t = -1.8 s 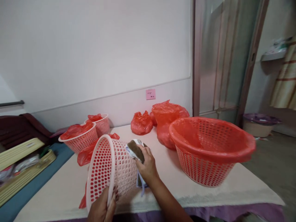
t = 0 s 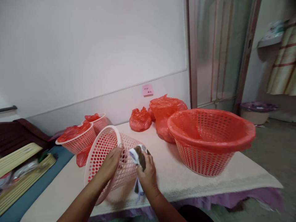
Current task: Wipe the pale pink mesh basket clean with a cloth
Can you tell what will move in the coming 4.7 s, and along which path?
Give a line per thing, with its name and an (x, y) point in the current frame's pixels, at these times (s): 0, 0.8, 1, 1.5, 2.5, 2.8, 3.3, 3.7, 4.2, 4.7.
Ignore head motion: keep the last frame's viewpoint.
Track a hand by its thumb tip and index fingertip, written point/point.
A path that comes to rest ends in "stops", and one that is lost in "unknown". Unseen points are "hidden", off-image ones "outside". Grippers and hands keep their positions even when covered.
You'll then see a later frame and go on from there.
pale pink mesh basket: (116, 162) (119, 160) (118, 158) (121, 160) (118, 161) (120, 163) (126, 161) (123, 168) (126, 157) (126, 156)
brown and white striped cloth: (139, 158) (143, 155) (152, 153) (139, 157) (137, 162) (151, 152) (133, 163) (139, 161) (138, 165) (154, 155)
left hand: (125, 145)/(125, 155) (126, 180)/(132, 169) (115, 178)/(117, 166) (120, 164)/(119, 158) (128, 168)/(131, 162) (117, 168)/(117, 162) (115, 154)/(118, 157) (117, 148)/(121, 151) (129, 141)/(134, 146) (139, 193)/(144, 181)
right hand: (141, 166)/(141, 151) (146, 167)/(145, 150) (153, 158)/(154, 145) (142, 173)/(138, 156) (141, 176)/(136, 161) (152, 157)/(153, 145) (137, 180)/(132, 163) (142, 174)/(140, 157) (135, 179)/(138, 160) (150, 160)/(157, 146)

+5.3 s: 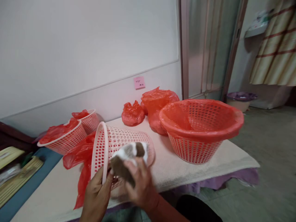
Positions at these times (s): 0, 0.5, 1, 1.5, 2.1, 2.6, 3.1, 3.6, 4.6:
pale pink mesh basket: (118, 154) (119, 159) (119, 154) (118, 160) (116, 159) (116, 154) (115, 157) (111, 162) (108, 168)
brown and white striped cloth: (127, 159) (145, 146) (135, 152) (146, 145) (143, 147) (131, 156) (129, 157) (140, 152) (141, 154)
left hand: (116, 170)/(116, 164) (111, 163)/(110, 161) (133, 176)/(129, 158) (111, 174)/(110, 166) (114, 172)/(115, 164) (120, 156)/(122, 151) (119, 171)/(121, 161) (112, 163)/(111, 158) (137, 184)/(137, 165)
right hand: (133, 175)/(129, 158) (148, 151)/(148, 139) (138, 165)/(134, 150) (149, 150)/(149, 139) (147, 154)/(145, 141) (132, 174)/(128, 157) (132, 175)/(127, 158) (142, 159)/(141, 146) (143, 157)/(142, 145)

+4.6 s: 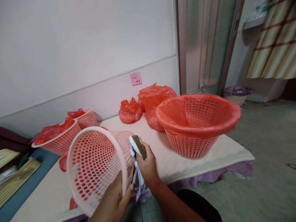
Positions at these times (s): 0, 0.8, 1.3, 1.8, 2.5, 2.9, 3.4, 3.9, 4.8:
pale pink mesh basket: (103, 168) (108, 164) (110, 163) (100, 176) (100, 167) (100, 162) (105, 165) (112, 155) (112, 159)
brown and white striped cloth: (137, 151) (133, 153) (138, 149) (128, 156) (130, 161) (134, 160) (144, 148) (149, 141) (136, 151)
left hand: (133, 183)/(133, 163) (106, 166)/(106, 161) (110, 153)/(111, 152) (98, 154)/(107, 150) (116, 153)/(120, 146) (127, 156)/(129, 145) (130, 193)/(135, 174) (113, 176)/(113, 163) (108, 157)/(106, 154)
right hand: (139, 155)/(138, 143) (137, 163)/(135, 148) (141, 154)/(140, 142) (134, 164)/(132, 149) (123, 178)/(130, 152) (130, 167)/(135, 148) (141, 154)/(145, 139) (149, 144)/(152, 133) (139, 160)/(138, 144)

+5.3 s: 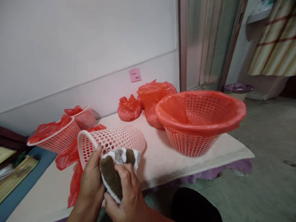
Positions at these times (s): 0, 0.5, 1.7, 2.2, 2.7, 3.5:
pale pink mesh basket: (111, 151) (110, 155) (114, 152) (110, 145) (105, 159) (105, 154)
brown and white striped cloth: (117, 168) (130, 156) (119, 163) (110, 176) (140, 145) (137, 178)
left hand: (103, 145)/(104, 153) (119, 159)/(124, 150) (101, 166)/(101, 162) (91, 157)/(92, 159) (84, 163)/(86, 153) (68, 172)/(72, 162)
right hand: (113, 194)/(114, 165) (129, 168)/(130, 148) (122, 179)/(116, 160) (114, 196)/(105, 177) (137, 158)/(137, 143) (140, 147)/(140, 141)

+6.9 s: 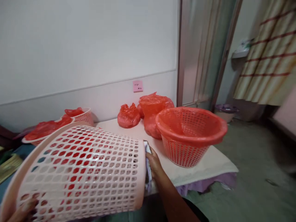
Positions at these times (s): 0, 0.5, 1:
brown and white striped cloth: (148, 162) (147, 148) (144, 164)
right hand: (142, 153)/(141, 145) (148, 150)/(147, 142) (144, 152)/(143, 147)

